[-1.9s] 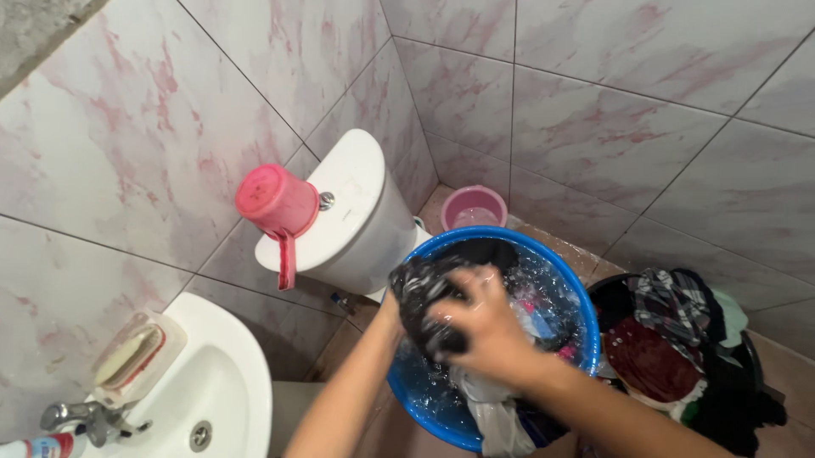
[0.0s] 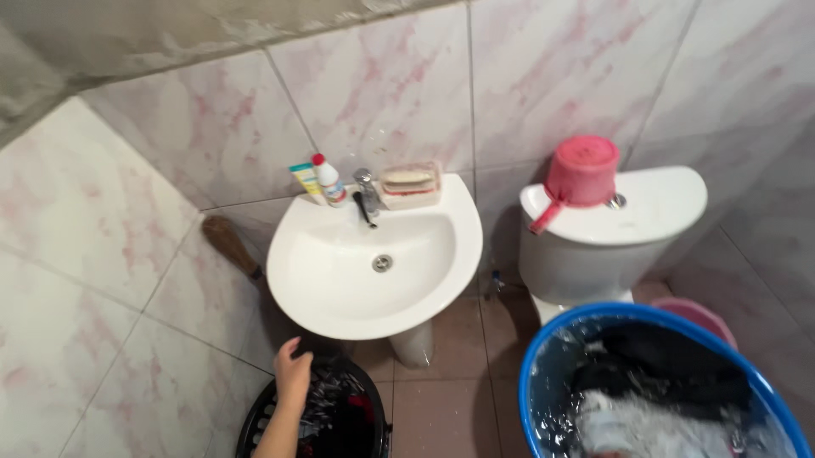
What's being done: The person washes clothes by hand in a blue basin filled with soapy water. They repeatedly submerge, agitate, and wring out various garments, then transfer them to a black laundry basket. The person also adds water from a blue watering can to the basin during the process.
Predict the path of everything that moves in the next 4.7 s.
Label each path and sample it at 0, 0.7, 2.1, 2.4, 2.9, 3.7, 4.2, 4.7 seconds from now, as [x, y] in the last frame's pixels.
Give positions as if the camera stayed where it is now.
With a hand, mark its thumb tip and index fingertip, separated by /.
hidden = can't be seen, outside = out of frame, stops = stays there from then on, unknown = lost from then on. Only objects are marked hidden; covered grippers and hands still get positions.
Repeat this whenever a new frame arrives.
light blue-grey garment: [630, 426] outside [600, 370] [398, 368] hidden hidden outside outside
white, navy and grey garment: outside outside outside outside outside [708, 413] outside [807, 423]
left hand: [308, 349]/[295, 335] [736, 411]/[732, 372] [582, 324]/[583, 324] [372, 346]/[374, 337] [384, 361]/[386, 361] [733, 369]/[732, 358] [639, 447]/[631, 400] [688, 355]/[687, 363]
right hand: [593, 448]/[603, 442] outside [634, 402]/[642, 393] outside/[568, 457] [626, 443]/[626, 436] [708, 410]/[729, 374] outside outside

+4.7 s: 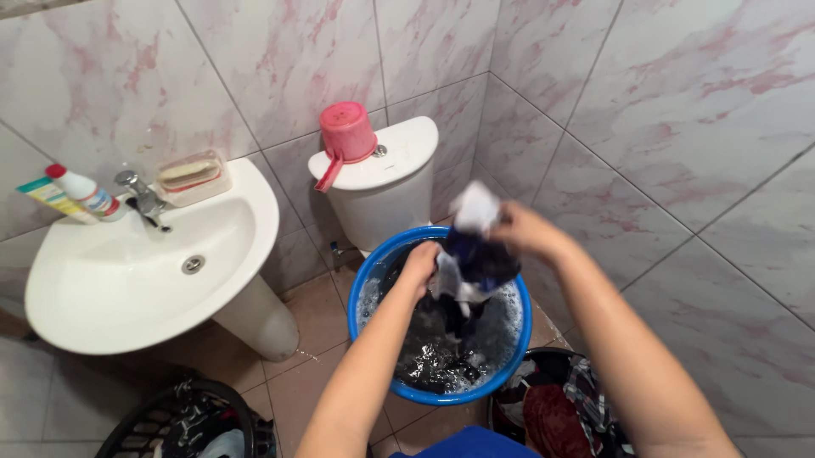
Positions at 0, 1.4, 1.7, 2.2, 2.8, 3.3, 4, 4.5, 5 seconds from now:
white, navy and grey garment: [474, 254] [460, 313] [450, 298] [456, 260] [436, 205] [436, 327] [455, 249] [419, 285] [418, 280]
left hand: [438, 248]/[439, 254] [428, 261]/[433, 255] [427, 268]/[434, 262] [384, 211]/[379, 198] [459, 154]/[468, 124] [419, 384]/[404, 349] [455, 275]/[452, 242] [374, 270]/[391, 265] [452, 270]/[452, 274]
right hand: [485, 234]/[487, 218] [451, 262]/[448, 273] [450, 261]/[456, 271] [520, 167]/[513, 171] [466, 180]/[471, 145] [450, 298]/[450, 303] [530, 293]/[516, 302] [457, 271]/[436, 274] [399, 309]/[409, 296]

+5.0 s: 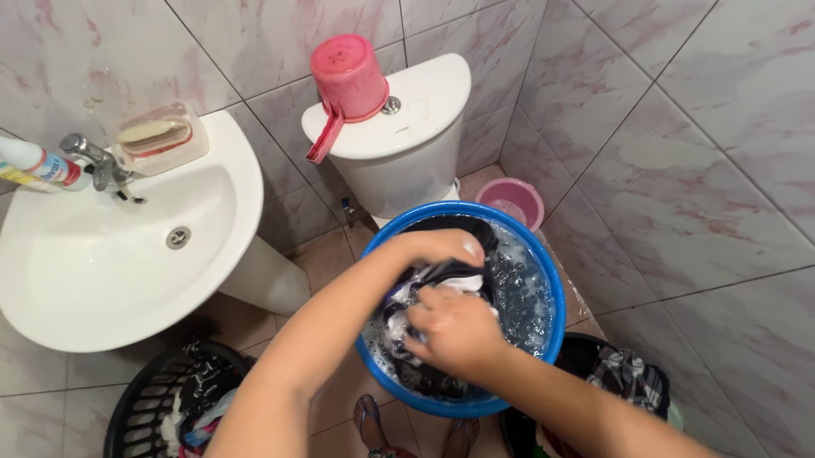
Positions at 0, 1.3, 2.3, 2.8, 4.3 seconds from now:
white, navy and grey garment: [433, 299] [218, 441] stops
large black garment: [452, 233] [407, 278] [440, 302] [441, 310] [478, 359]
left hand: [476, 268]/[476, 270] [361, 374]/[363, 344] [426, 346]/[410, 319] [450, 352]/[446, 329] [462, 355]/[453, 324]
right hand: [408, 341]/[421, 324] [430, 341]/[435, 336] [525, 277]/[552, 278] [484, 328]/[486, 316] [490, 360]/[481, 357]

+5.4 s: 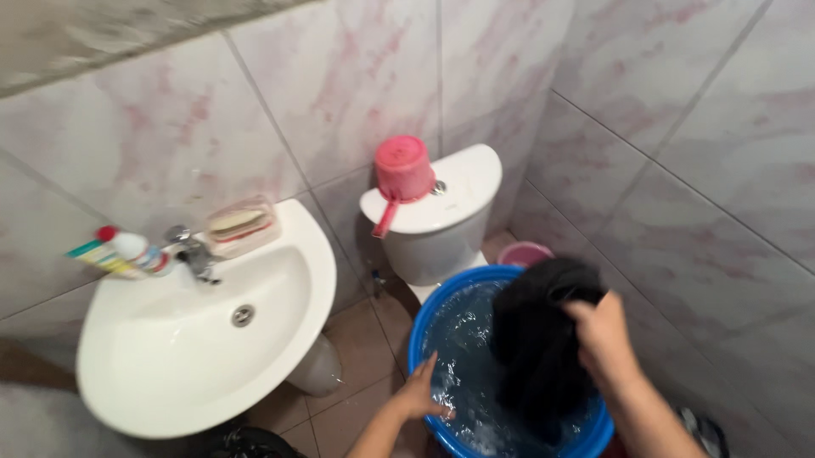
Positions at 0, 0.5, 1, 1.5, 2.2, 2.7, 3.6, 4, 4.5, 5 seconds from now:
large black garment: [545, 341] [694, 236] [551, 335] [519, 325] [457, 361] outside hidden hidden hidden hidden
bunch of plaid, maroon and yellow clothes: outside outside outside outside outside outside outside outside outside [648, 449]
left hand: [454, 422]/[436, 351] [523, 261]/[523, 237] [580, 307]/[575, 291] [485, 290]/[467, 260] [405, 357]/[405, 342] outside [514, 433]/[521, 410] [590, 417]/[583, 371] [569, 423]/[580, 380] [581, 426]/[590, 381]
right hand: [561, 306]/[558, 284] outside/[769, 241] [583, 348]/[550, 348] [594, 318]/[568, 306] [492, 336]/[464, 314] [239, 419]/[243, 380] outside outside outside outside

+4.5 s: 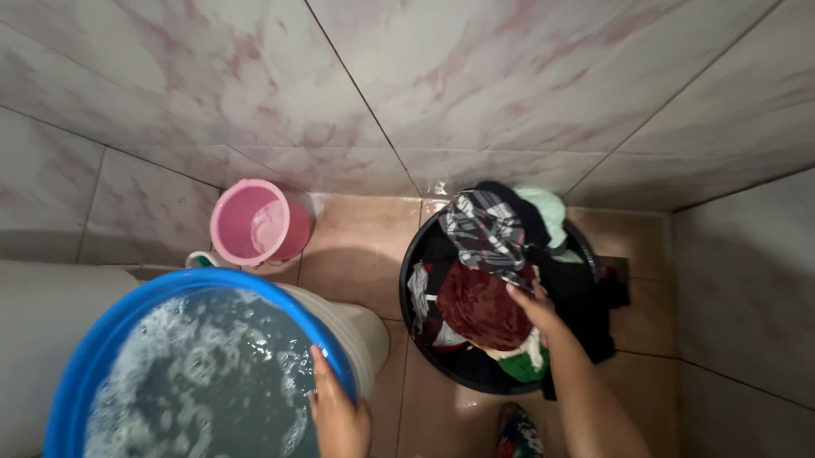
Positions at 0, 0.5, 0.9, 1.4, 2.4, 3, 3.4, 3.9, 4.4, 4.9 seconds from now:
bunch of plaid, maroon and yellow clothes: [486, 270] [479, 260] [419, 295] [171, 373] [254, 340] stops
small black garment: [586, 312] [586, 312] [586, 312] [586, 312] [562, 319] [551, 349] [251, 443] [174, 426] stops
bunch of navy striped and mint clothes: [528, 214] [528, 214] [528, 214] [528, 214] [528, 214] [528, 214] [528, 214] [528, 214] [486, 224] [497, 223]
left hand: [353, 403]/[309, 351] [352, 407]/[303, 354] [363, 371]/[309, 336] [385, 399]/[352, 369] [322, 380]/[294, 358] [323, 373]/[301, 368] [353, 343]/[332, 331] [352, 366]/[335, 363] [319, 397]/[299, 387] [317, 391]/[279, 367]
right hand: [509, 286]/[539, 276] [499, 263]/[508, 255] [451, 350]/[464, 342] outside [548, 320]/[579, 280] [573, 376]/[584, 355] outside/[319, 415] [360, 334]/[349, 309] [476, 220]/[497, 205] [479, 219]/[494, 198]

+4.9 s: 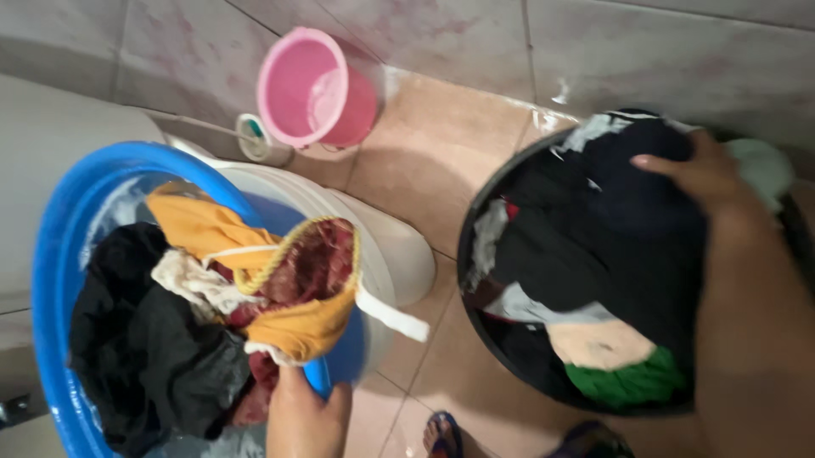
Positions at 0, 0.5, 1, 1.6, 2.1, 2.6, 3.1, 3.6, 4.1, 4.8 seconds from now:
bunch of navy striped and mint clothes: [662, 178] [674, 264] hidden hidden outside stops
left hand: [339, 374]/[298, 326] [381, 356]/[353, 343] [323, 334]/[270, 297] outside outside/[178, 426] outside outside outside outside outside
right hand: [638, 168]/[675, 136] [625, 316]/[663, 293] unknown

